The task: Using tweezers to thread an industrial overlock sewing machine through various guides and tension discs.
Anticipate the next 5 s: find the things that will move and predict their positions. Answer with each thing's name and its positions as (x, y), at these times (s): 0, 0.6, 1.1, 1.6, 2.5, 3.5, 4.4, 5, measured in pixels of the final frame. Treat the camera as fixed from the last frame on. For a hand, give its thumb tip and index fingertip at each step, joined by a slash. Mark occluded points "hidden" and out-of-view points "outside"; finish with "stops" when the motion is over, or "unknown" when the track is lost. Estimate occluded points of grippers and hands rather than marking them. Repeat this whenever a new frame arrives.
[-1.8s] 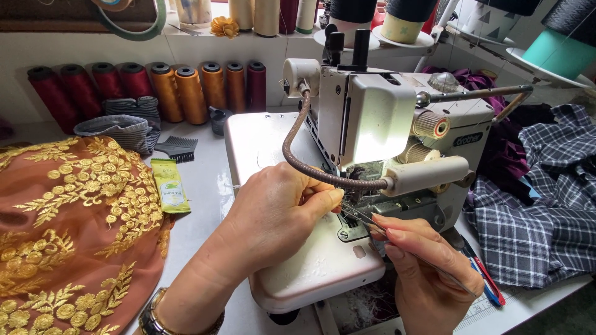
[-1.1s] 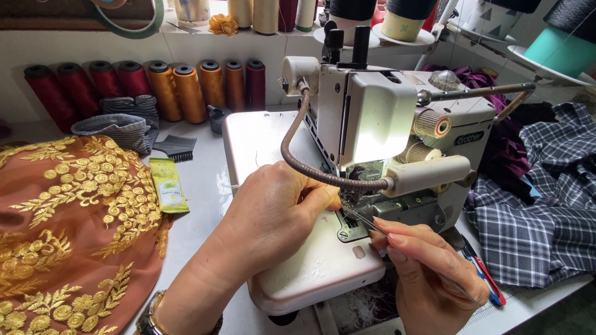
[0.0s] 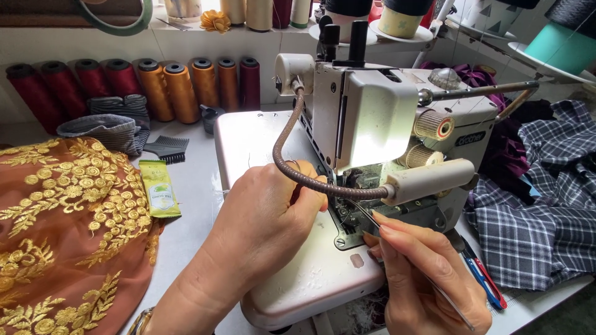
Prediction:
metal tweezers: (412, 259) (410, 258) (408, 256) (408, 255) (408, 257) (418, 288) (430, 220) (424, 214)
thin white thread: (332, 194) (332, 195) (332, 195) (340, 195) (345, 197) (343, 205) (344, 198) (343, 197)
left hand: (306, 194)/(313, 215) (306, 195)/(312, 214) (306, 195)/(312, 215) (328, 197)/(297, 217) (335, 197)/(319, 201) (327, 198)/(311, 208) stops
right hand: (385, 240)/(382, 231) (383, 238)/(383, 232) (385, 235)/(382, 230) (382, 234)/(380, 228) (385, 239)/(382, 230) (389, 271)/(397, 263) (419, 205)/(411, 202) (414, 203)/(410, 199)

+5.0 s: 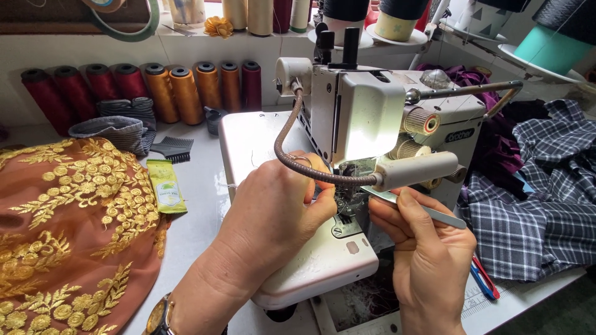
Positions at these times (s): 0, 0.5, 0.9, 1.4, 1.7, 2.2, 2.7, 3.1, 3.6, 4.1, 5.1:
metal tweezers: (413, 206) (411, 206) (410, 206) (414, 206) (414, 206) (412, 205) (409, 203) (453, 229) (391, 246) (383, 240) (409, 226)
thin white thread: (336, 190) (335, 190) (335, 191) (336, 190) (336, 190) (336, 190) (337, 190) (342, 202) (322, 189) (322, 188) (332, 191)
left hand: (323, 190)/(308, 200) (325, 191)/(308, 200) (324, 192)/(308, 200) (323, 192)/(310, 200) (322, 193)/(313, 199) (321, 193)/(313, 199) (326, 197)/(304, 204) (318, 211)/(297, 222) (299, 181)/(277, 202) (300, 180)/(277, 199) (323, 195)/(300, 204)
right hand: (404, 196)/(400, 192) (402, 196)/(401, 193) (403, 198)/(404, 191) (404, 194)/(403, 191) (403, 196)/(402, 191) (402, 196)/(402, 193) (395, 190)/(399, 188) (450, 216)/(439, 212) (371, 245)/(372, 231) (363, 239)/(354, 223) (397, 220)/(389, 215)

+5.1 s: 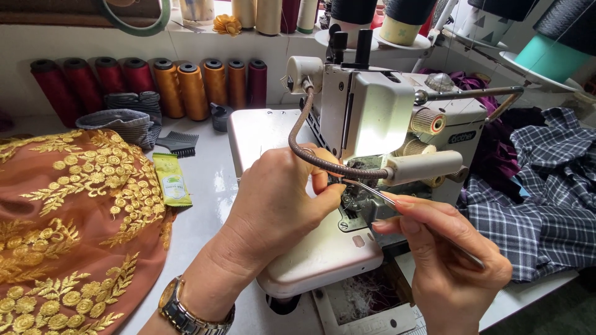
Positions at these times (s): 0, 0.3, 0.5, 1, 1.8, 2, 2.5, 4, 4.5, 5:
metal tweezers: (417, 218) (420, 221) (441, 225) (435, 240) (425, 230) (434, 227) (431, 234) (473, 236) (488, 250) (438, 229)
thin white thread: (343, 184) (347, 184) (346, 190) (359, 233) (342, 213) (321, 190) (318, 179) stops
left hand: (334, 188)/(312, 196) (333, 181)/(328, 194) (322, 195)/(313, 213) (368, 259)/(362, 265) (327, 218)/(327, 228) (292, 177)/(283, 189) (289, 166)/(285, 175) (291, 165)/(287, 178) stops
right hand: (406, 212)/(398, 207) (409, 216)/(407, 209) (438, 215)/(432, 210) (424, 229)/(407, 224) (413, 223)/(405, 215) (428, 219)/(416, 213) (408, 227)/(410, 216) (441, 226)/(439, 214) (454, 232)/(447, 229) (410, 221)/(408, 215)

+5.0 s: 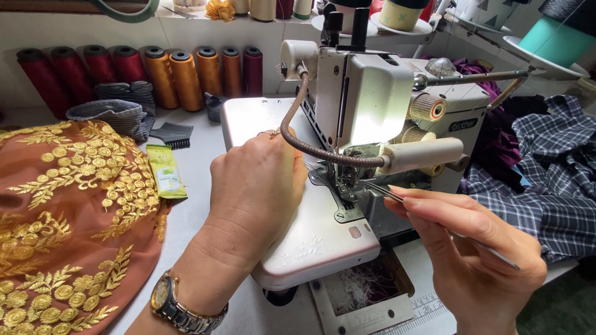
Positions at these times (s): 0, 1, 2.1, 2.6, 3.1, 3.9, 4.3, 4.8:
metal tweezers: (440, 221) (405, 217) (412, 207) (420, 219) (416, 208) (424, 214) (411, 202) (409, 213)
thin white thread: (314, 167) (313, 165) (311, 166) (301, 162) (308, 166) (293, 161) (298, 163) (319, 171)
left hand: (289, 157)/(280, 172) (290, 157)/(281, 171) (285, 156)/(282, 164) (264, 149)/(260, 152) (275, 157)/(276, 163) (248, 148)/(244, 146) (269, 155)/(265, 140) (305, 174)/(301, 189)
right hand: (410, 213)/(408, 207) (380, 205)/(378, 195) (386, 196)/(388, 189) (392, 205)/(397, 195) (388, 197)/(392, 190) (400, 201)/(398, 193) (391, 195)/(392, 187) (385, 202)/(384, 187)

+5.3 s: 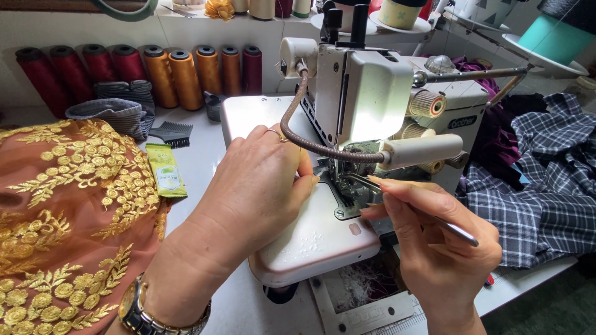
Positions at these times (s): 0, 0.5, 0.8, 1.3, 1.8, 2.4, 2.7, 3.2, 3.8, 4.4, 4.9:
metal tweezers: (413, 207) (421, 208) (412, 205) (410, 198) (416, 207) (417, 203) (406, 200) (423, 213) (415, 201) (412, 192) (421, 202)
thin white thread: (319, 171) (320, 171) (320, 171) (320, 170) (316, 169) (317, 169) (317, 169) (306, 167) (321, 169) (319, 169) (307, 169)
left hand: (306, 177)/(299, 191) (309, 178)/(301, 187) (309, 177)/(300, 187) (307, 175)/(300, 187) (303, 170)/(298, 177) (300, 171)/(294, 182) (300, 171)/(294, 182) (308, 169)/(295, 155) (312, 173)/(299, 180) (297, 168)/(289, 184) (282, 155)/(274, 150)
right hand: (389, 197)/(387, 185) (397, 197)/(397, 187) (390, 196)/(387, 186) (386, 191)/(386, 182) (393, 196)/(390, 187) (395, 195)/(394, 187) (382, 192)/(379, 182) (398, 201)/(396, 190) (393, 191)/(393, 182) (395, 178)/(392, 179) (403, 188)/(401, 182)

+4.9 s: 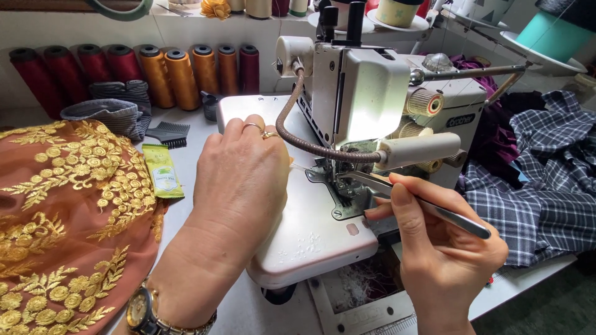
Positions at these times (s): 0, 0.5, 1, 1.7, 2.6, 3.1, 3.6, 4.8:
metal tweezers: (417, 201) (409, 209) (423, 202) (424, 194) (410, 186) (419, 188) (409, 190) (524, 246)
thin white thread: (303, 168) (307, 165) (311, 168) (314, 168) (314, 169) (314, 168) (314, 168) (282, 188)
left hand: (278, 155)/(269, 150) (300, 168)/(282, 160) (301, 172)/(293, 182) (301, 170)/(292, 183) (301, 172)/(292, 182) (300, 170)/(291, 182) (301, 171)/(292, 180) (270, 203)/(258, 186)
right hand: (399, 188)/(396, 181) (389, 199)/(387, 185) (398, 191)/(395, 181) (394, 189)/(393, 177) (381, 185)/(384, 177) (393, 185)/(396, 176) (383, 185)/(380, 176) (521, 231)/(513, 238)

